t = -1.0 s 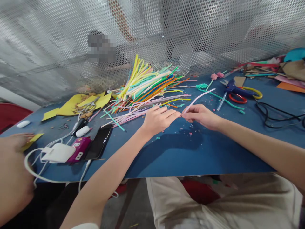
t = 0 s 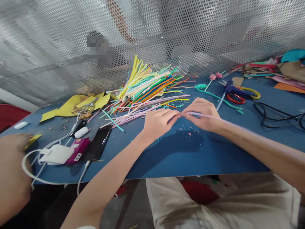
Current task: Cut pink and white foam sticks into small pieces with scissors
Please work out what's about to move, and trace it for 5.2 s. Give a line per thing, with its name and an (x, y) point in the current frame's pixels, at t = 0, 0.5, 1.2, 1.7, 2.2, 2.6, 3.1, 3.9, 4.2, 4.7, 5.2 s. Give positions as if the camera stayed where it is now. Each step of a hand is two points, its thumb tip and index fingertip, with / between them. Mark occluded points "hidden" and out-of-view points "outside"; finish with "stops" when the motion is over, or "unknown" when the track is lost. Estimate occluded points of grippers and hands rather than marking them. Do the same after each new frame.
pink pipe cleaner stick: (226, 123) (223, 87) (233, 132) (232, 91) (231, 114) (207, 94) (233, 100) (216, 89) (203, 88) (216, 159) (193, 95)
left hand: (179, 117)/(179, 115) (175, 116)/(177, 114) (178, 116)/(178, 117) (176, 115)/(177, 115) (178, 114)/(177, 112) (172, 115)/(176, 114) (178, 117)/(177, 117) (174, 115)/(177, 113) (174, 115)/(176, 112) (179, 114)/(178, 115) (177, 116)/(179, 113)

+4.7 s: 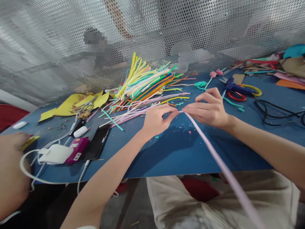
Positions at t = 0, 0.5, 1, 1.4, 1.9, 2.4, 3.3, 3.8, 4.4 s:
pink pipe cleaner stick: (217, 158) (193, 93) (227, 86) (218, 156) (232, 89) (200, 97) (228, 119) (233, 106) (209, 90)
left hand: (179, 113)/(178, 114) (177, 114)/(178, 111) (177, 114)/(176, 115) (179, 115)/(178, 118) (177, 115)/(176, 113) (172, 117)/(179, 115) (175, 114)/(175, 112) (177, 116)/(178, 112) (175, 114)/(175, 112)
right hand: (188, 115)/(183, 113) (184, 111)/(186, 115) (184, 115)/(183, 114) (187, 117)/(184, 116) (183, 114)/(184, 115) (184, 116)/(194, 118) (183, 114)/(182, 114) (184, 113)/(185, 114) (181, 115)/(183, 116)

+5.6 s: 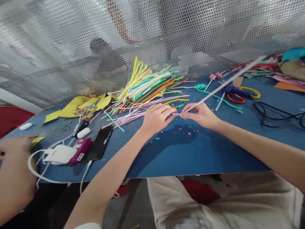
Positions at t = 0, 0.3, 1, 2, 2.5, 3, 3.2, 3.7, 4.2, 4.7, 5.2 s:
pink pipe cleaner stick: (217, 90) (201, 97) (227, 93) (199, 97) (195, 100) (231, 146) (229, 145) (231, 91) (196, 93) (214, 80) (233, 132)
right hand: (181, 116)/(182, 118) (180, 118)/(183, 121) (182, 114)/(179, 114) (183, 114)/(183, 115) (181, 114)/(182, 115) (187, 114)/(181, 113) (188, 115)/(180, 113) (186, 111)/(183, 111) (183, 110)/(185, 115) (182, 111)/(182, 112) (187, 112)/(183, 111)

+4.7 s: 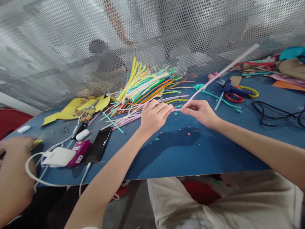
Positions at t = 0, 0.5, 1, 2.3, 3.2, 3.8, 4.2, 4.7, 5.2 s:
pink pipe cleaner stick: (212, 80) (232, 131) (234, 101) (231, 136) (196, 96) (203, 87) (203, 149) (200, 141) (184, 142)
left hand: (172, 112)/(172, 109) (174, 111)/(174, 113) (174, 115)/(173, 111) (173, 113)/(173, 117) (170, 114)/(174, 111) (171, 113)/(171, 110) (173, 111)/(172, 111) (170, 109)/(170, 106) (186, 120)/(185, 110)
right hand: (181, 111)/(182, 112) (186, 113)/(182, 112) (185, 110)/(184, 112) (186, 114)/(181, 114) (183, 111)/(186, 114) (182, 112)/(182, 112) (188, 111)/(181, 111) (188, 111)/(181, 110) (185, 113)/(178, 112)

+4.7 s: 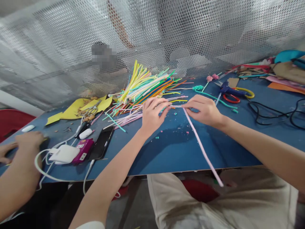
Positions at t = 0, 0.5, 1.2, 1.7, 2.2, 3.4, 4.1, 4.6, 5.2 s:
pink pipe cleaner stick: (198, 138) (183, 139) (173, 105) (176, 112) (161, 107) (162, 138) (178, 141) (166, 107) (169, 86)
left hand: (170, 108)/(170, 106) (184, 118)/(184, 110) (175, 110)/(175, 112) (178, 114)/(177, 113) (179, 122)/(180, 117) (174, 119)/(177, 118) (175, 120)/(178, 118) (179, 116)/(176, 119) (169, 111)/(168, 109)
right hand: (186, 110)/(180, 109) (184, 112)/(177, 111) (181, 110)/(178, 102) (180, 108)/(179, 109) (185, 103)/(184, 105) (183, 113)/(177, 115) (181, 116)/(181, 119) (183, 114)/(178, 117) (183, 112)/(178, 115)

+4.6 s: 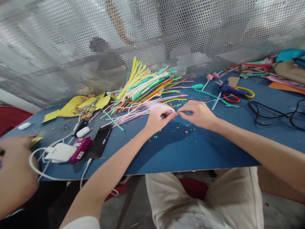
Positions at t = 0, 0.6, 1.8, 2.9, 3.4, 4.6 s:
pink pipe cleaner stick: (164, 106) (168, 84) (167, 101) (179, 127) (165, 98) (177, 108)
left hand: (178, 115)/(175, 118) (167, 110)/(166, 108) (177, 112)/(177, 108) (176, 107)/(175, 105) (176, 103)/(174, 112) (175, 112)/(177, 109)
right hand: (181, 114)/(177, 116) (181, 112)/(176, 115) (185, 110)/(183, 110) (184, 104)/(180, 105) (183, 108)/(179, 112) (182, 109)/(179, 109)

